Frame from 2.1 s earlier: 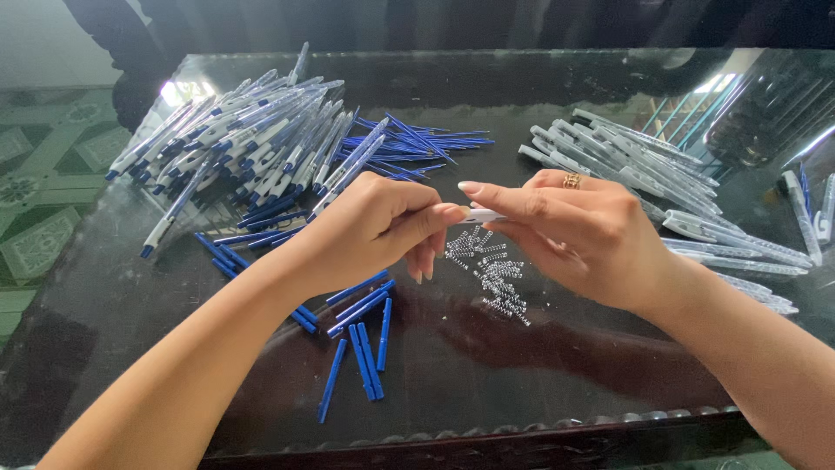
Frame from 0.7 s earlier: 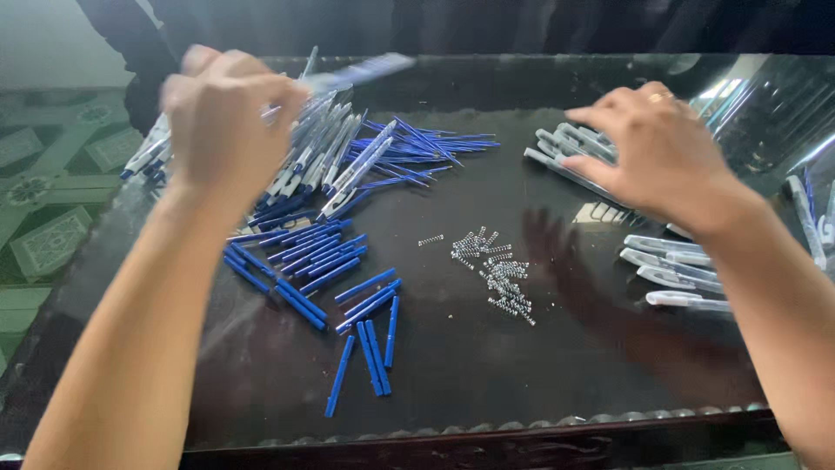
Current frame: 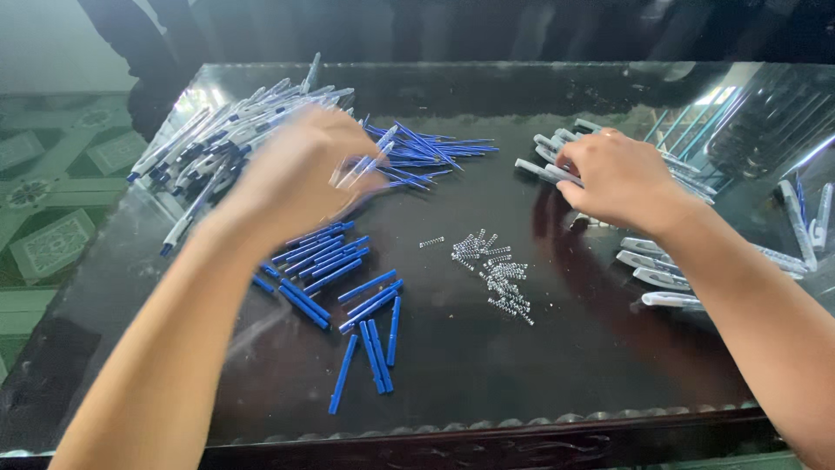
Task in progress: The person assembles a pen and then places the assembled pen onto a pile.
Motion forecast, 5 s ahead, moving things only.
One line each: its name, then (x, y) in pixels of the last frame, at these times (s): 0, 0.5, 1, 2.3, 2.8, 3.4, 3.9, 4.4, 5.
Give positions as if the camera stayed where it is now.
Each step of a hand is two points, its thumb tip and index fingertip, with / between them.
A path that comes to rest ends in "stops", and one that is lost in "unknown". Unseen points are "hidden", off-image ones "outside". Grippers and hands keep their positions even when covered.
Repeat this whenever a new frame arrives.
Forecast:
clear pen barrel with white clip: (571, 179) (526, 203) (504, 221) (525, 196) (521, 204) (511, 212) (522, 200) stops
small metal spring: (432, 242) (446, 214) hidden hidden hidden hidden hidden hidden hidden
thin blue ink refill: hidden hidden hidden (413, 197) (432, 193) (442, 201) (459, 193) (456, 186) (453, 185)
blue plastic plunger tube: hidden hidden hidden hidden hidden hidden (370, 198) (390, 185) (395, 185)
left hand: (383, 187)/(379, 162) (433, 222)/(427, 219) (467, 221)/(469, 207) (355, 182)/(378, 181) (389, 182)/(390, 196) (427, 199)/(425, 201) (359, 210)/(343, 203) (371, 199)/(363, 197) (379, 197)/(377, 194)
right hand: (564, 183)/(564, 173) (506, 210)/(493, 206) (489, 226)/(468, 224) (511, 203)/(488, 185) (511, 208)/(479, 196) (498, 219)/(459, 199) (511, 206)/(476, 198) (514, 202)/(478, 190) (511, 202)/(475, 189)

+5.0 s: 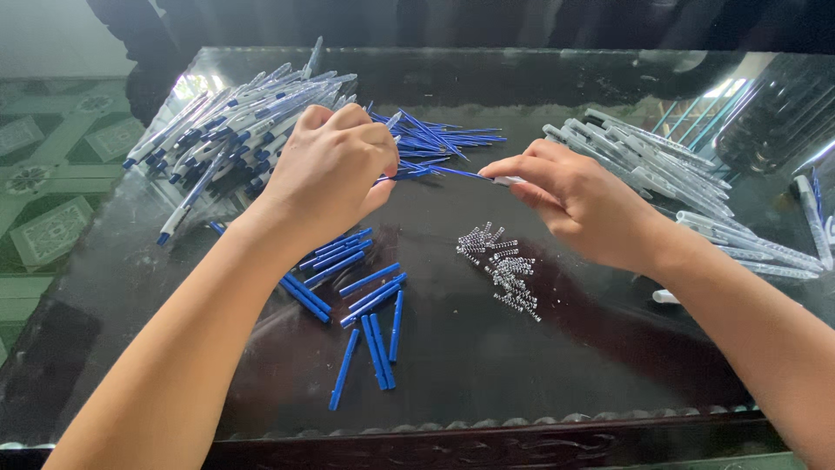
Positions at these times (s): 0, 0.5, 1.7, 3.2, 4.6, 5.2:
clear pen barrel with white clip: (532, 187) (531, 190) (521, 203) (397, 156) stops
clear pen barrel with white clip: hidden hidden hidden (540, 172) (512, 206) (513, 209)
small metal spring: hidden hidden hidden hidden (465, 237) (464, 204)
blue plastic plunger tube: (399, 172) (402, 173) (463, 206) hidden hidden hidden
left hand: (383, 184)/(381, 182) (386, 184)/(382, 182) (443, 201)/(452, 199) (460, 249)/(455, 228) (452, 241)/(450, 230) (448, 204)/(443, 209)
right hand: (519, 190)/(482, 177) (519, 194)/(483, 180) (499, 218)/(483, 171) (554, 182)/(555, 186) (508, 221)/(502, 224) (505, 220)/(507, 229)

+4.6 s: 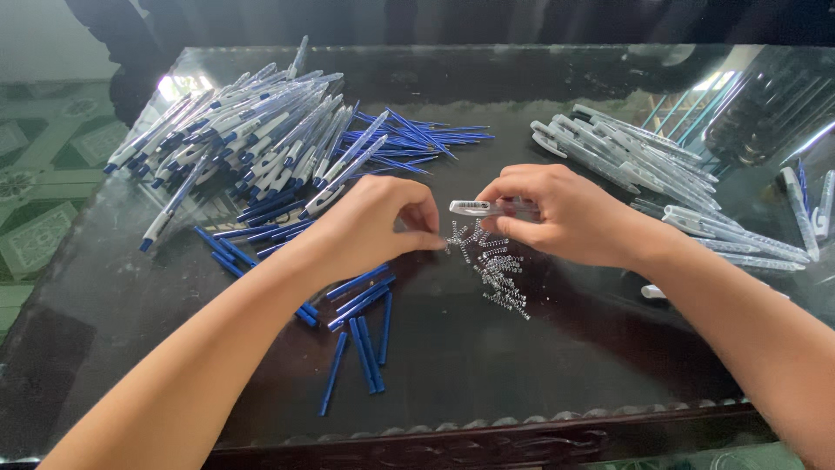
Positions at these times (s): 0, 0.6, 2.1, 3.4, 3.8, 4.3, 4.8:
clear pen barrel with white clip: (498, 209) (499, 212) (521, 194) (520, 201) (507, 227) (520, 210) (521, 212)
small metal spring: (451, 242) (450, 208) hidden hidden hidden hidden hidden
thin blue ink refill: hidden hidden (402, 179) (438, 194) (441, 219) (447, 205) (445, 212)
blue plastic plunger tube: (357, 281) (357, 281) (357, 281) (357, 281) (357, 281) (358, 287) (392, 216)
left hand: (438, 246)/(437, 235) (433, 208)/(428, 213) (349, 182)/(366, 186) (390, 188)/(387, 200) (420, 217)/(408, 217) (369, 293)/(357, 291) (391, 222)/(388, 216)
right hand: (495, 224)/(489, 227) (491, 223)/(494, 232) (514, 201)/(470, 178) (509, 214)/(469, 191) (488, 233)/(452, 218) (505, 225)/(472, 212) (503, 221)/(471, 214)

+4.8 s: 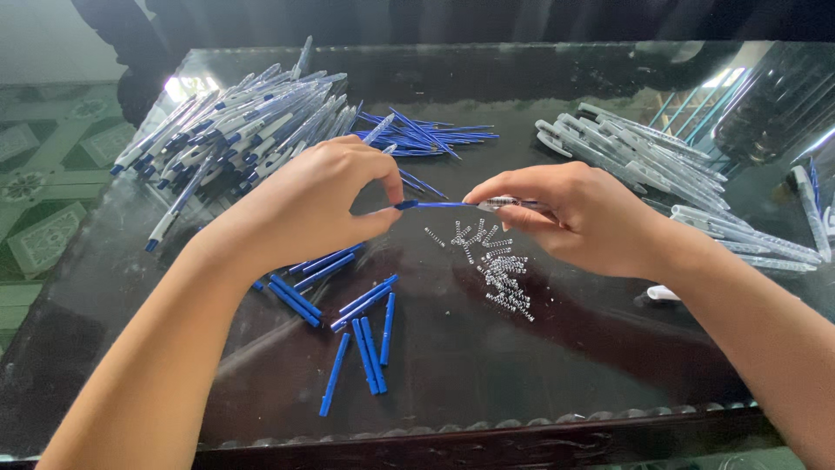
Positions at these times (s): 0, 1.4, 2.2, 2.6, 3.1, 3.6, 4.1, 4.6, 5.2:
clear pen barrel with white clip: (522, 205) (511, 202) (510, 209) (398, 127) (267, 121) hidden hidden hidden hidden
clear pen barrel with white clip: hidden hidden hidden hidden (567, 147) (541, 144) (505, 204) (509, 177) (512, 185)
small metal spring: (434, 236) (434, 236) (434, 236) (434, 236) (434, 236) (434, 236) (447, 206) hidden hidden
blue plastic plunger tube: (394, 209) (446, 208) (459, 209) hidden hidden hidden hidden hidden hidden
left hand: (392, 214)/(390, 209) (454, 220)/(456, 210) (472, 213)/(414, 226) (311, 155)/(328, 150) (252, 142)/(224, 130) (430, 241)/(432, 215) (437, 210)/(428, 215) (423, 174)/(424, 160) (416, 176)/(402, 195)
right hand: (504, 214)/(472, 207) (489, 211)/(480, 194) (494, 204)/(486, 195) (551, 159)/(545, 101) (566, 161)/(571, 135) (549, 147)/(534, 139) (491, 210)/(486, 212) (500, 177)/(477, 181) (503, 187)/(484, 185)

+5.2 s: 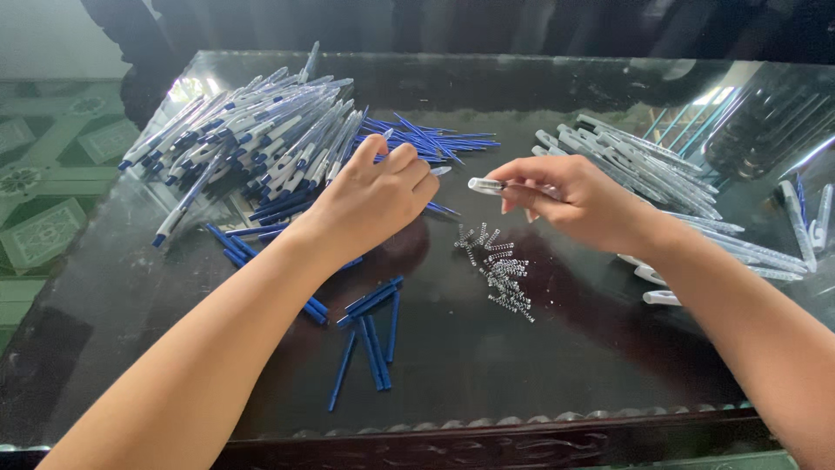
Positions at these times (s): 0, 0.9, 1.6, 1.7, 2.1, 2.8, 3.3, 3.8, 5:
clear pen barrel with white clip: (517, 191) (524, 185) (521, 180) (520, 182) (523, 177) (509, 204) (510, 213) (521, 203) (512, 201)
thin blue ink refill: hidden (439, 179) (455, 181) (457, 179) (460, 183) (451, 202) (445, 217) (452, 206) hidden
blue plastic plunger tube: (370, 300) (370, 300) (370, 300) (370, 300) (370, 300) (370, 300) (370, 302) (393, 217) (453, 204)
left hand: (423, 179)/(408, 198) (395, 168)/(396, 190) (408, 176)/(406, 198) (413, 175)/(408, 197) (409, 173)/(405, 198) (449, 205)/(440, 211) (373, 296)/(364, 287) (390, 223)/(390, 225) (444, 214)/(472, 199)
right hand: (507, 192)/(489, 190) (513, 192)/(494, 183) (518, 187)/(498, 172) (516, 188)/(497, 176) (518, 184)/(498, 170) (505, 214)/(469, 198) (502, 216)/(470, 211) (517, 202)/(481, 199) (495, 211)/(486, 185)

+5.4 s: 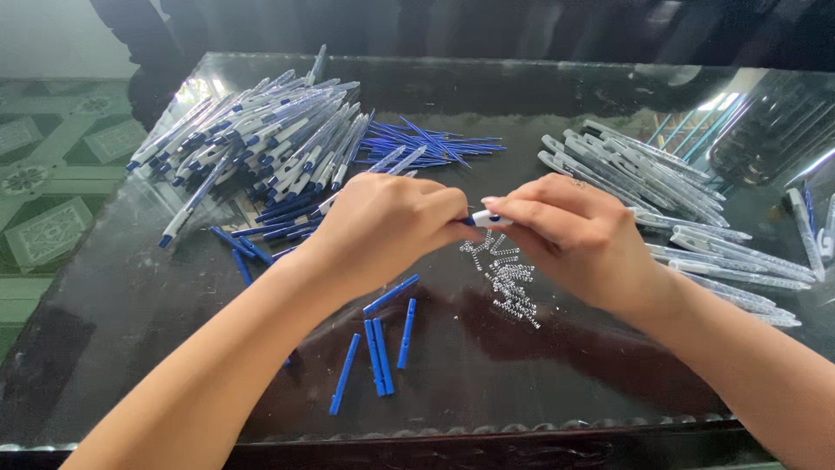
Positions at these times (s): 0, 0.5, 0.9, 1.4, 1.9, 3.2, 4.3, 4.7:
clear pen barrel with white clip: (509, 219) (505, 220) (295, 104) hidden hidden hidden hidden hidden
clear pen barrel with white clip: hidden hidden hidden (567, 172) (542, 188) (514, 206) (537, 195) (546, 194)
thin blue ink refill: (445, 202) (445, 202) (445, 202) (445, 202) (445, 202) (445, 202) (445, 212) (463, 186)
left hand: (479, 232)/(437, 224) (489, 227)/(450, 233) (284, 100)/(268, 108) (377, 168)/(383, 149) (458, 237)/(458, 234) (455, 193)/(455, 176) (428, 217)/(413, 206) (369, 206)/(413, 200)
right hand: (497, 223)/(487, 203) (495, 221)/(484, 207) (573, 183)/(573, 158) (581, 179)/(575, 168) (558, 201)/(537, 186) (509, 217)/(482, 204) (538, 192)/(500, 167) (541, 196)/(504, 183)

